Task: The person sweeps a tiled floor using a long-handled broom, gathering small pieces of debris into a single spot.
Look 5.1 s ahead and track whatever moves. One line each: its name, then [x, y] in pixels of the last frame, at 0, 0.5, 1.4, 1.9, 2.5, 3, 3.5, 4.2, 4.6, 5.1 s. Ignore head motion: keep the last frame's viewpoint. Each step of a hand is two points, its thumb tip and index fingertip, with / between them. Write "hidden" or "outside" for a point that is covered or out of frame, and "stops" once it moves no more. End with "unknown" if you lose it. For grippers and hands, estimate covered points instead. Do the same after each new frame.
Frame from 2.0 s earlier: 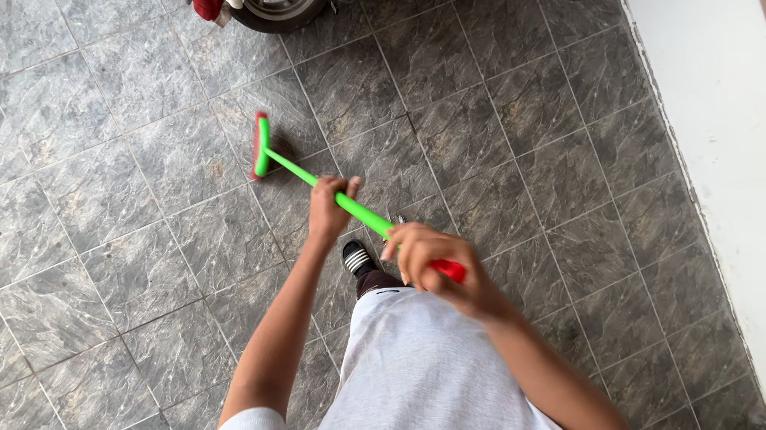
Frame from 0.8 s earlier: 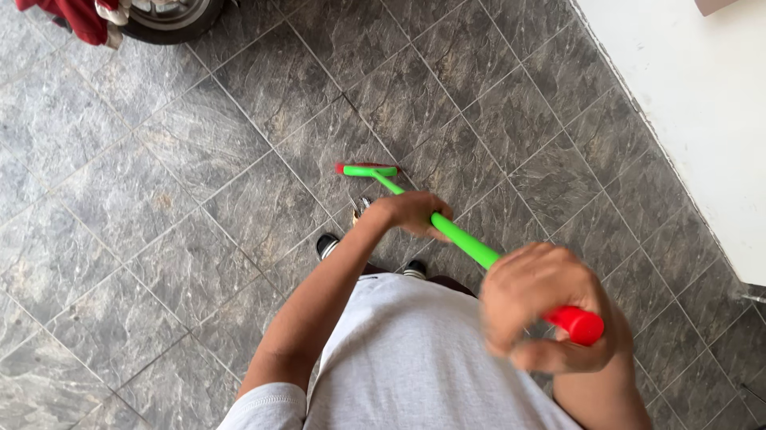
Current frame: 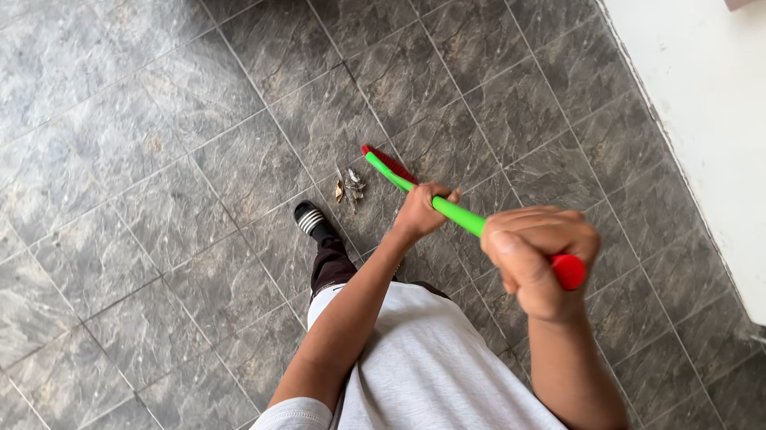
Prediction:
green broom with red bristles: [443, 207] [485, 222] [498, 228] [439, 213] [452, 227] [478, 223] [482, 227] [482, 235] [469, 235] [396, 223]
left hand: [461, 195]/[449, 203] [496, 207]/[489, 213] [512, 211]/[497, 220] [451, 194]/[438, 198] [457, 205]/[457, 204] [483, 204]/[478, 207] [487, 205]/[480, 210] [484, 209]/[478, 216] [475, 210]/[468, 214] [402, 208]/[396, 209]
right hand: [506, 235]/[520, 281] [644, 276]/[643, 326] [665, 332]/[680, 362] [689, 208]/[660, 260] [602, 236]/[607, 284] [734, 206]/[715, 261] [686, 241]/[689, 288] [702, 287]/[727, 299] [666, 285]/[687, 299] [536, 201]/[544, 235]

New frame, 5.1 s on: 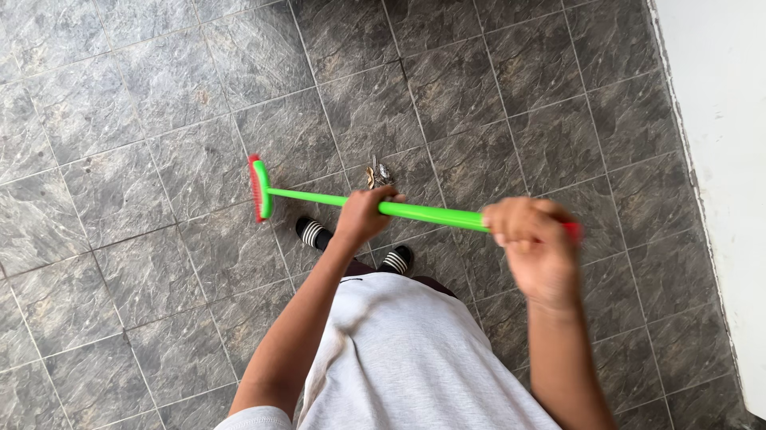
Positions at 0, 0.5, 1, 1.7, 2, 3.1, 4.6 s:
green broom with red bristles: [391, 209] [411, 216] [428, 216] [403, 185] [347, 120] [342, 163] [394, 235]
left hand: [404, 199]/[398, 199] [424, 203]/[423, 203] [442, 206]/[437, 205] [416, 186]/[413, 182] [363, 135]/[365, 129] [372, 192]/[369, 192] [409, 234]/[401, 229]
right hand: [533, 216]/[533, 253] [484, 259]/[499, 295] [561, 273]/[569, 308] [482, 221]/[504, 256] [443, 141]/[438, 164] [345, 245]/[360, 276] [410, 333]/[417, 369]

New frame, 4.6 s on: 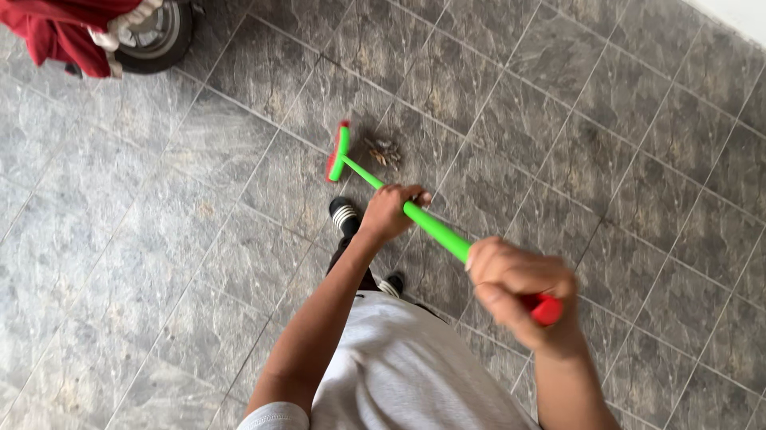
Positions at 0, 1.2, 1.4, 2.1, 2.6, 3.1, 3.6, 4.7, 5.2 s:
green broom with red bristles: [414, 213] [460, 262] [482, 258] [498, 253] [452, 287] [415, 286] [486, 265] [459, 299] [530, 273]
left hand: [428, 198]/[420, 199] [466, 251]/[464, 244] [489, 241]/[485, 239] [507, 237]/[505, 235] [460, 281]/[452, 278] [412, 277]/[414, 271] [486, 251]/[495, 249] [454, 290]/[454, 287] [523, 248]/[525, 245]
right hand: [481, 291]/[509, 316] [575, 267]/[579, 305] [585, 297]/[586, 330] [554, 335]/[562, 359] [624, 267]/[618, 306] [508, 266]/[506, 290] [548, 324]/[541, 332] [576, 291]/[573, 323] [674, 352]/[660, 360]

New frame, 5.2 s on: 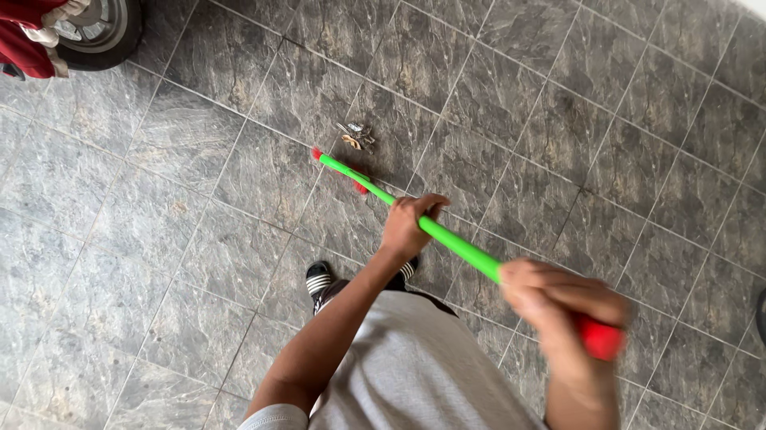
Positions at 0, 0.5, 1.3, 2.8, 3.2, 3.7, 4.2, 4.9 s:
green broom with red bristles: [430, 227] [449, 269] [458, 237] [387, 214] [428, 230] [427, 232] [393, 212] [429, 237]
left hand: [443, 206]/[446, 202] [457, 265]/[469, 260] [470, 236]/[483, 233] [402, 211]/[409, 207] [444, 226]/[448, 229] [432, 237]/[444, 235] [405, 211]/[412, 205] [435, 247]/[453, 241]
right hand: [535, 290]/[524, 300] [548, 296]/[553, 325] [581, 317]/[603, 342] [411, 290]/[449, 305] [516, 330]/[549, 355] [475, 294]/[501, 318] [430, 284]/[463, 305] [461, 295]/[506, 312]

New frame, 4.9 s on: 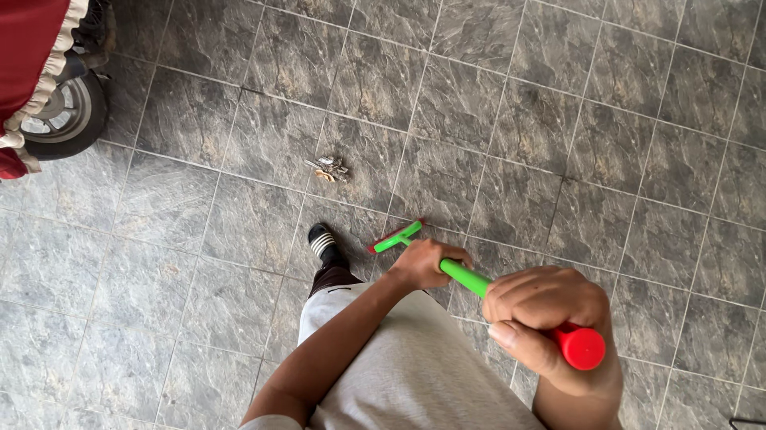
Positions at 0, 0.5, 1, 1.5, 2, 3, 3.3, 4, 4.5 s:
green broom with red bristles: [451, 268] [449, 262] [562, 312] [501, 294] [475, 272] [510, 288] [506, 283] [526, 281] [527, 273]
left hand: [452, 272]/[470, 265] [446, 259]/[457, 248] [558, 309]/[581, 306] [490, 285]/[505, 280] [466, 264]/[474, 255] [509, 283]/[521, 277] [490, 281]/[503, 274] [518, 272]/[523, 270] [527, 279]/[545, 266]
right hand: [500, 330]/[544, 344] [530, 345]/[572, 359] [630, 404]/[682, 426] [601, 414]/[643, 415] [571, 366]/[609, 386] [553, 367]/[602, 381] [601, 385]/[636, 389] outside [573, 364]/[632, 374]

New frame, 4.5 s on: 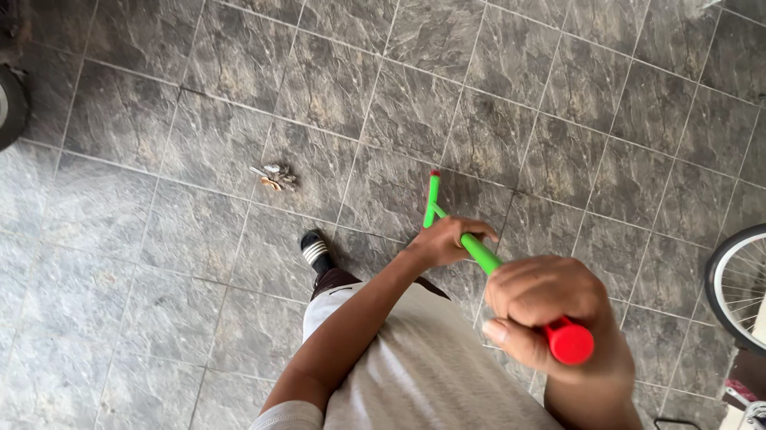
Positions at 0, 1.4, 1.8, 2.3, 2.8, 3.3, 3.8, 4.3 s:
green broom with red bristles: [472, 245] [486, 230] [462, 221] [412, 193] [520, 218] [487, 204] [400, 181] [339, 161]
left hand: [480, 252]/[497, 239] [498, 241]/[512, 234] [462, 225]/[469, 225] [412, 191]/[414, 192] [527, 228]/[537, 228] [486, 213]/[497, 208] [413, 187]/[417, 187] [363, 163]/[368, 160]
right hand: [497, 330]/[553, 336] [479, 265]/[510, 288] [545, 306]/[575, 303] [518, 213]/[544, 233] [542, 280]/[579, 303] [547, 290]/[586, 284] [505, 251]/[523, 244] [431, 193]/[451, 193]

